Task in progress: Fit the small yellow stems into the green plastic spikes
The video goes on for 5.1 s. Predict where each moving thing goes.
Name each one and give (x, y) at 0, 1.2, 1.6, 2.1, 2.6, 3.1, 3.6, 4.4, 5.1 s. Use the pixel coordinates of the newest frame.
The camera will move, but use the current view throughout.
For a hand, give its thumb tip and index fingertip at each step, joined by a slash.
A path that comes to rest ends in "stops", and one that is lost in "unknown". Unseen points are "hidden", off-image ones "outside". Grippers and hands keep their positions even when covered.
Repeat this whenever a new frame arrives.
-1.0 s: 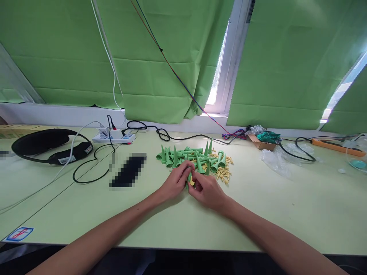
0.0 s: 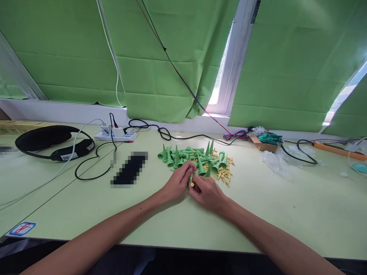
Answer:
small yellow stem: (192, 184) (191, 184) (190, 183) (190, 183) (190, 183) (190, 183) (191, 181) (196, 171) (197, 171)
left hand: (193, 169)/(195, 174) (192, 168)/(196, 171) (192, 167)/(195, 171) (192, 166)/(195, 170) (192, 167)/(195, 171) (192, 166)/(195, 170) (191, 164)/(195, 159) (198, 174)/(201, 169) (197, 174)/(200, 170)
right hand: (194, 185)/(196, 191) (192, 184)/(194, 191) (192, 183)/(194, 191) (192, 184)/(195, 194) (191, 184)/(195, 194) (191, 184)/(193, 192) (191, 182)/(194, 190) (197, 169)/(201, 178) (200, 168)/(204, 179)

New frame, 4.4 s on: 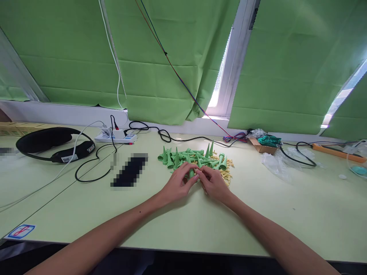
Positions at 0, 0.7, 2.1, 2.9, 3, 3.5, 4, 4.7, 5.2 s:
green plastic spike: (191, 174) (191, 175) (191, 176) (194, 180) (195, 181) (209, 177) (231, 152) (231, 155) (231, 155)
left hand: (199, 176)/(201, 171) (197, 176)/(200, 172) (197, 179)/(200, 170) (200, 186)/(199, 163) (201, 188)/(199, 164) (205, 192)/(203, 170) (202, 190)/(201, 192) (202, 191)/(201, 196) (203, 191)/(202, 196)
right hand: (197, 171)/(201, 180) (200, 170)/(204, 181) (200, 167)/(210, 186) (198, 173)/(203, 179) (198, 172)/(204, 179) (216, 166)/(217, 175) (237, 147)/(235, 150) (233, 149)/(232, 152) (232, 150)/(233, 154)

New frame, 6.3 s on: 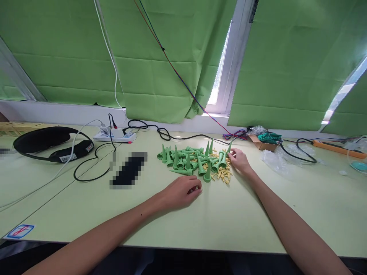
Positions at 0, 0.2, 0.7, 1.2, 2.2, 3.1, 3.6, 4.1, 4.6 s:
green plastic spike: (222, 164) (222, 164) (222, 164) (222, 162) (197, 171) (196, 177) stops
left hand: (201, 190)/(200, 195) (200, 190)/(200, 194) (201, 190)/(200, 196) (200, 191)/(200, 195) (198, 180)/(191, 185) (199, 185)/(193, 188) (198, 184)/(193, 186) (197, 182)/(192, 183) (196, 182)/(192, 183)
right hand: (229, 153)/(229, 151) (229, 151)/(230, 155) (223, 158)/(226, 165) (223, 156)/(225, 159) (198, 175)/(200, 179) (213, 168)/(213, 171) (213, 174)/(213, 176) (213, 174)/(213, 177) (212, 162)/(215, 164)

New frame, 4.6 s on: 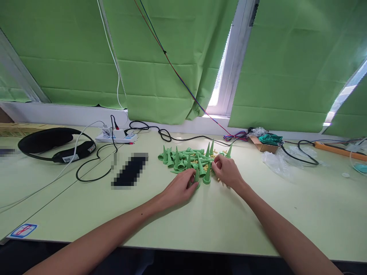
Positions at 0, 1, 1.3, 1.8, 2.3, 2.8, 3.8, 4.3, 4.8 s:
small yellow stem: (213, 163) (201, 170) (201, 170) (199, 172) (198, 174) (198, 175) (199, 170) stops
left hand: (197, 183)/(193, 184) (196, 183)/(193, 184) (196, 182)/(193, 183) (198, 182)/(192, 185) (199, 181)/(197, 188) (198, 177)/(197, 184) (197, 181)/(195, 181) (197, 171)/(196, 176) (196, 168)/(194, 173)
right hand: (213, 163)/(215, 165) (202, 172)/(202, 174) (203, 172)/(202, 174) (201, 174)/(203, 177) (201, 176)/(201, 176) (201, 172)/(201, 171) (203, 168)/(204, 173) (202, 168)/(202, 173) (200, 171)/(201, 176)

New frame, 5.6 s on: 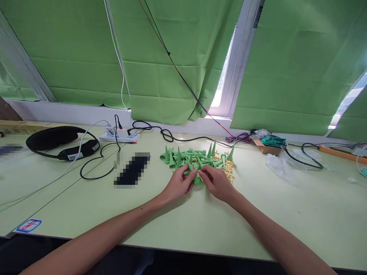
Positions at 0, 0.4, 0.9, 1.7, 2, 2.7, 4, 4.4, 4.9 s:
green plastic spike: (197, 180) (196, 179) (196, 179) (195, 176) (195, 174) (198, 170) (199, 172) stops
left hand: (199, 170)/(196, 175) (198, 169)/(195, 174) (198, 170)/(195, 174) (200, 175)/(197, 177) (200, 177)/(199, 179) (197, 175)/(197, 167) (203, 179)/(197, 178) (201, 177)/(195, 175) (196, 165)/(196, 181)
right hand: (201, 173)/(202, 178) (201, 172)/(204, 180) (201, 172)/(207, 181) (202, 174)/(210, 182) (202, 173)/(211, 182) (205, 165)/(210, 178) (204, 167)/(211, 180) (203, 167)/(210, 179) (203, 167)/(206, 177)

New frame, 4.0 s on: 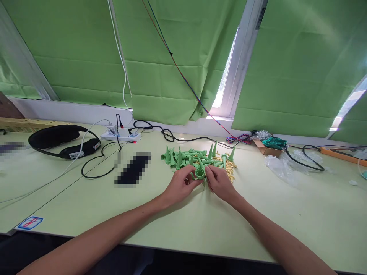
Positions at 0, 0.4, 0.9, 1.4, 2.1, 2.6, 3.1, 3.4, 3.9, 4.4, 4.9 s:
green plastic spike: (200, 173) (198, 172) (197, 173) (198, 175) (196, 177) (197, 177) (198, 173) (200, 172) (201, 180) (203, 183) (198, 173)
left hand: (203, 179)/(197, 178) (202, 177)/(196, 175) (197, 165)/(197, 181) (198, 168)/(197, 179) (203, 183)/(202, 182) (203, 183)/(203, 183) (201, 178)/(202, 174) (199, 171)/(195, 174) (200, 168)/(200, 183) (203, 177)/(200, 183) (204, 179)/(197, 179)

